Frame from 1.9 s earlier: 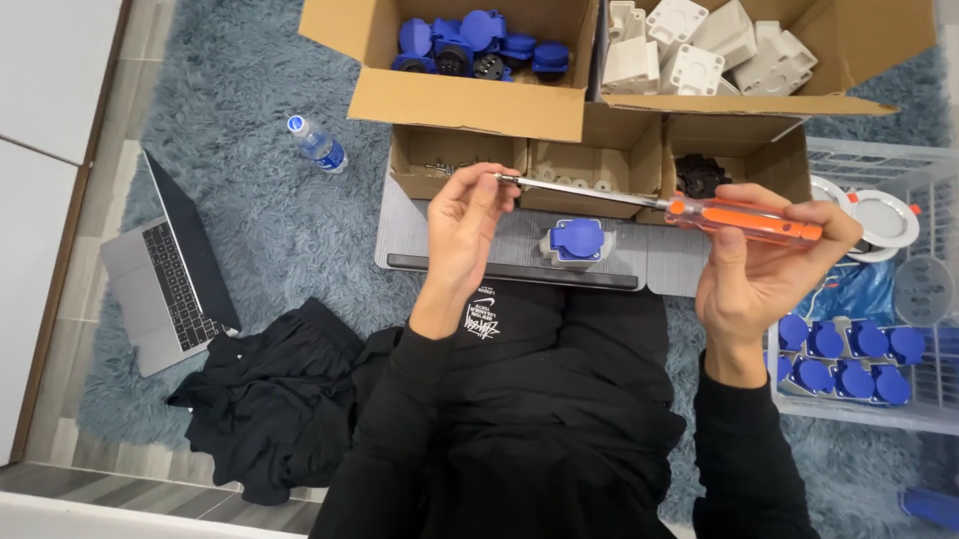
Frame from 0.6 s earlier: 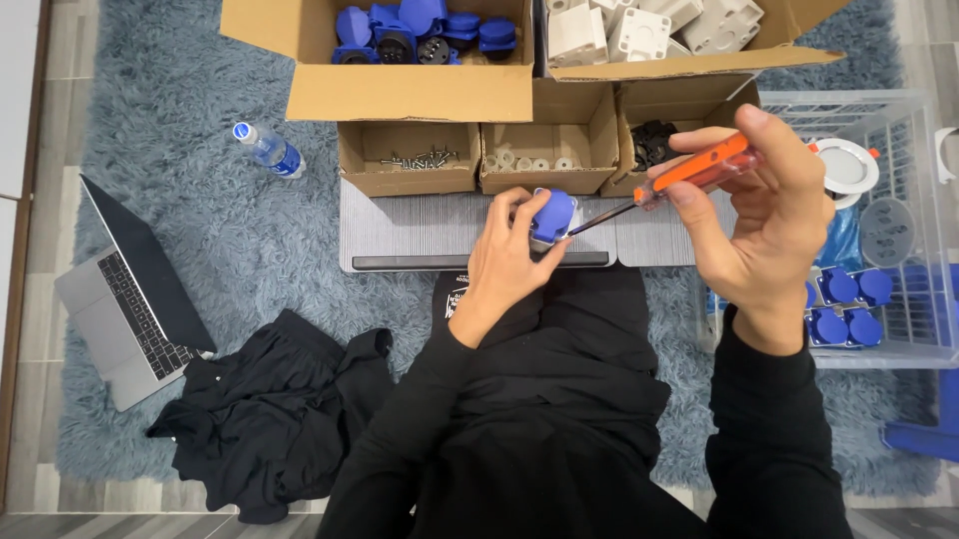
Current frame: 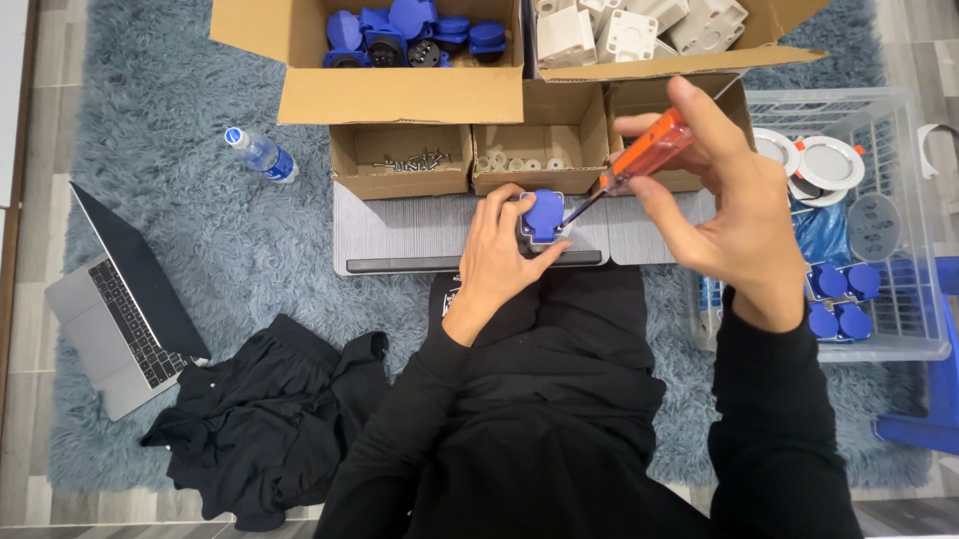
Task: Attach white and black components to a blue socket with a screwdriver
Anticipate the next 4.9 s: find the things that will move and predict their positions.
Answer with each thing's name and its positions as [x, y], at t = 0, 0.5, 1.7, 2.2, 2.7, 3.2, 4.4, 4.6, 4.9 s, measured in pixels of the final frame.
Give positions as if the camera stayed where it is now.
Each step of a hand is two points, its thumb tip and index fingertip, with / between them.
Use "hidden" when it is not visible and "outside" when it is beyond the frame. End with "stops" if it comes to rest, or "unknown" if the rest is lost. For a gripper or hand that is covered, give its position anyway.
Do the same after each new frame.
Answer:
orange-handled screwdriver: [617, 172] [618, 172] [650, 161] [636, 156] [645, 165] [611, 161] [613, 166] [630, 157] [625, 154]
right hand: [639, 176]/[677, 84] [590, 168]/[665, 96] [619, 170]/[635, 89] [589, 161]/[629, 85] [628, 176]/[628, 95] [556, 170]/[601, 95] [552, 179]/[585, 102] [612, 180]/[607, 98] [587, 177]/[613, 102]

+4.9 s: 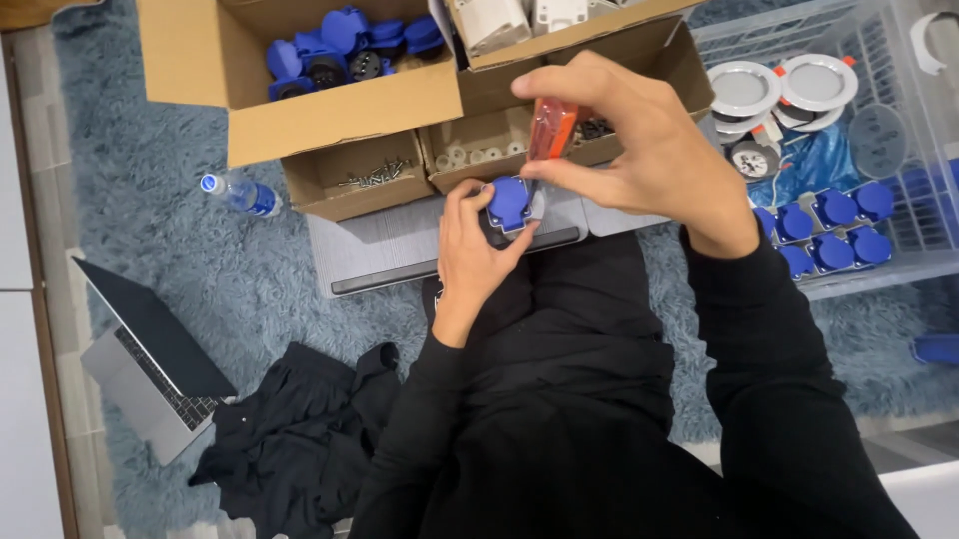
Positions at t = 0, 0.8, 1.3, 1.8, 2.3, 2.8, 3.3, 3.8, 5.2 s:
orange-handled screwdriver: [547, 142] [538, 144] [571, 147] [643, 168] [590, 196] [575, 199] [570, 203] [577, 194] [577, 194]
blue socket with white base: [511, 204] [511, 203] [509, 205] [502, 207] [490, 221] [504, 230] [512, 234] [513, 229] [518, 235]
left hand: [535, 224]/[487, 193] [535, 225]/[491, 193] [533, 225]/[490, 195] [528, 226]/[480, 190] [513, 249]/[475, 185] [526, 260]/[481, 209] [523, 260]/[499, 209] [519, 261]/[496, 207] [508, 255]/[500, 207]
right hand: [520, 170]/[521, 92] [512, 166]/[514, 85] [556, 129]/[609, 58] [678, 150]/[742, 118] [614, 198]/[644, 162] [594, 207]/[605, 191] [571, 219]/[573, 210] [532, 238]/[532, 194] [522, 264]/[530, 201]

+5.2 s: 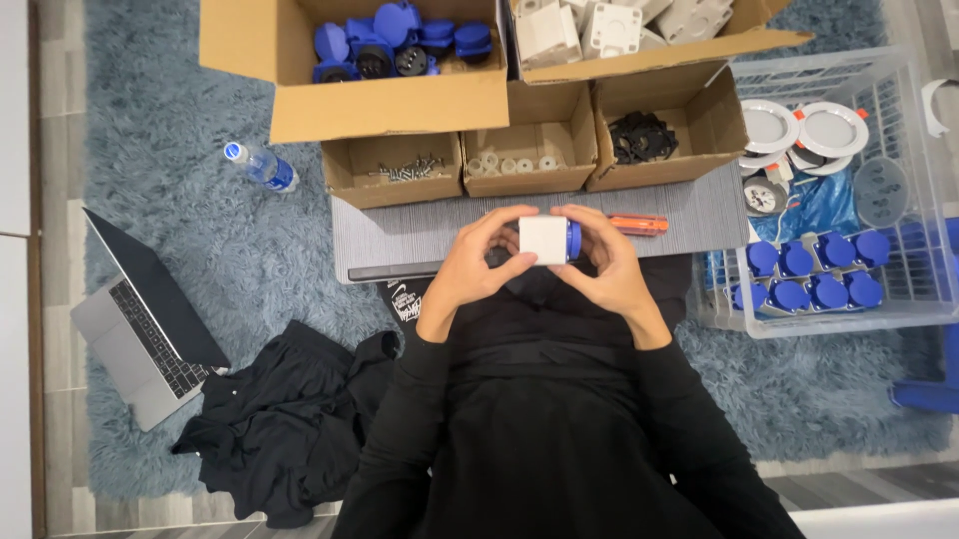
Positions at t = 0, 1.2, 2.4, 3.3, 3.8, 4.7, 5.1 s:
blue socket with white base: [548, 240] [543, 214] [533, 218] [823, 167] [732, 199] [721, 193] [721, 193]
blue socket with black core: [394, 24] [394, 24] [394, 24] [394, 24] [394, 24] [377, 0] [397, 75]
left hand: [537, 258]/[534, 210] [530, 245]/[518, 176] [517, 233]/[514, 184] [536, 230]/[538, 200] [530, 230]/[531, 205] [384, 25]/outside unknown
right hand: [548, 269]/[563, 208] [558, 244]/[571, 175] [556, 241]/[558, 190] [817, 188]/[859, 154] [720, 207]/[732, 179] [700, 106]/[705, 93] [602, 117]/[603, 109]

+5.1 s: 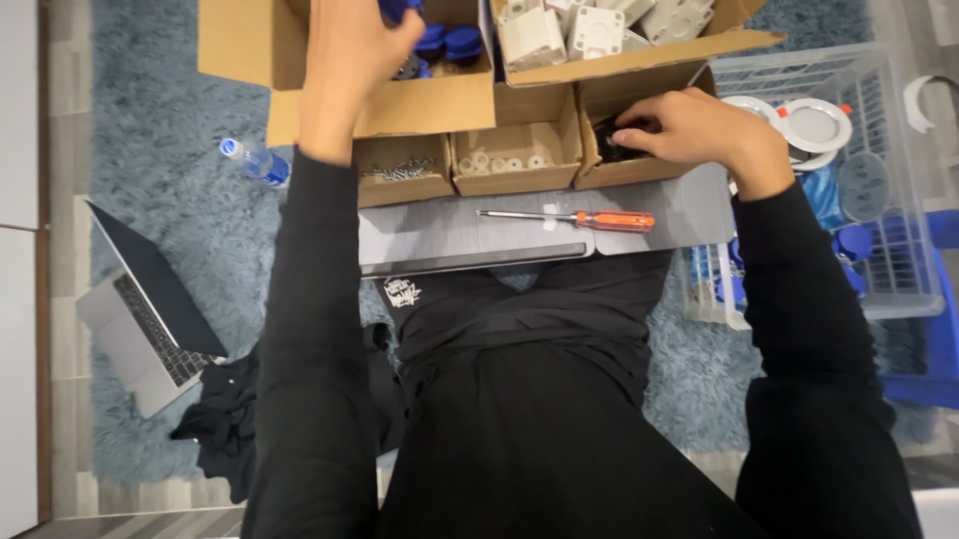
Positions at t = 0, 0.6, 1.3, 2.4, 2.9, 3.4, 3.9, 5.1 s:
blue socket with black core: [418, 89] [458, 233] [481, 224] [519, 223] stops
black square gasket: hidden hidden [663, 119] [520, 205] [518, 203] [517, 208] [518, 209] [520, 229]
right hand: [620, 134]/[620, 124] [648, 139]/[638, 106] [678, 114]/[678, 112] [536, 220]/[534, 215] [536, 221]/[531, 219] [534, 221]/[529, 220] [534, 228]/[534, 229] [537, 230]/[535, 230]

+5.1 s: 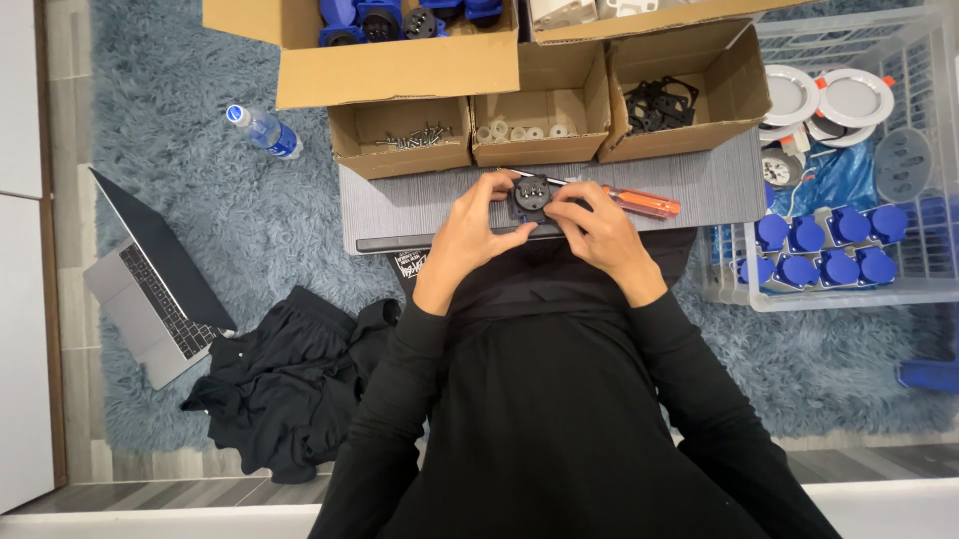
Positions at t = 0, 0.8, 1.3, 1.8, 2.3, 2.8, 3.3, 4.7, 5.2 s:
blue socket with black core: [532, 196] [526, 194] [522, 190] [501, 192] [458, 188] [476, 180] [516, 189] stops
black square gasket: [533, 208] [527, 209] [522, 205] [501, 206] [457, 205] [477, 198] hidden hidden hidden
white square housing: hidden outside outside [686, 28] [540, 189] [525, 190] [537, 199] [523, 210] [526, 214]
left hand: [529, 230]/[508, 188] [530, 225]/[516, 179] [529, 223]/[509, 173] [508, 226]/[483, 173] [463, 220]/[446, 161] [481, 211]/[454, 155] [529, 216]/[533, 176] [537, 214]/[535, 184] [511, 210]/[533, 185]
right hand: [551, 209]/[549, 210] outside outside [664, 64]/outside [531, 217]/[550, 163] [529, 222]/[532, 167] [531, 223]/[533, 166] [527, 220]/[535, 164] [550, 200]/[544, 155]

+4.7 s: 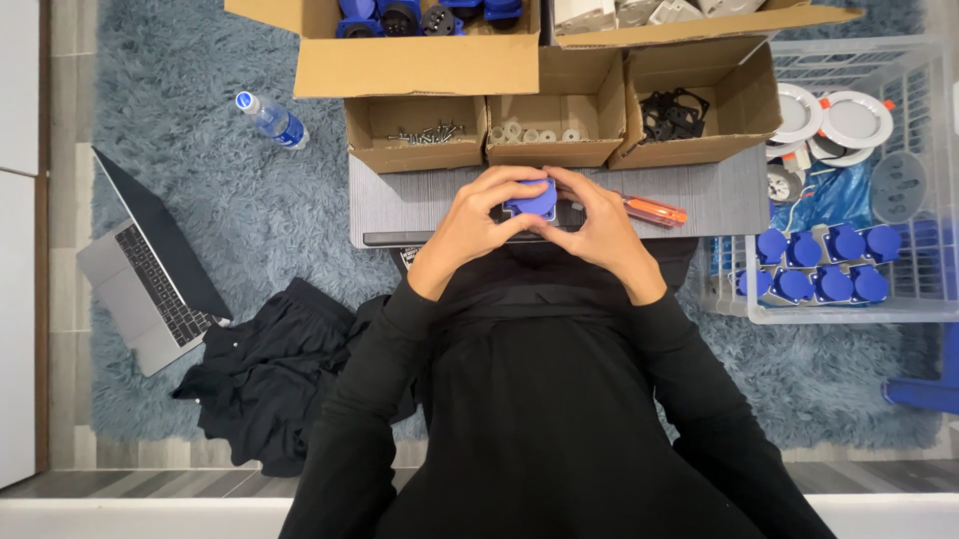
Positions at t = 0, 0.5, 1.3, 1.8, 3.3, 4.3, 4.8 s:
blue socket with black core: [530, 196] [532, 198] [525, 197] [528, 197] [533, 202] [532, 213] [556, 239]
white square housing: [532, 214] [535, 218] [533, 214] [530, 218] [545, 219] [553, 211] [549, 205]
small white round grommet: hidden hidden hidden hidden [580, 204] [560, 206] hidden
left hand: [546, 219]/[546, 189] [521, 214]/[545, 190] [522, 223]/[533, 182] [529, 225]/[538, 180] [544, 228]/[532, 177] [543, 237]/[529, 190] [543, 236]/[562, 229]
right hand: [535, 224]/[547, 169] [562, 206]/[559, 161] [502, 127]/[511, 131] [534, 137]/[523, 134] [582, 215]/[580, 191] [563, 212]/[565, 200] [585, 194]/[575, 220]

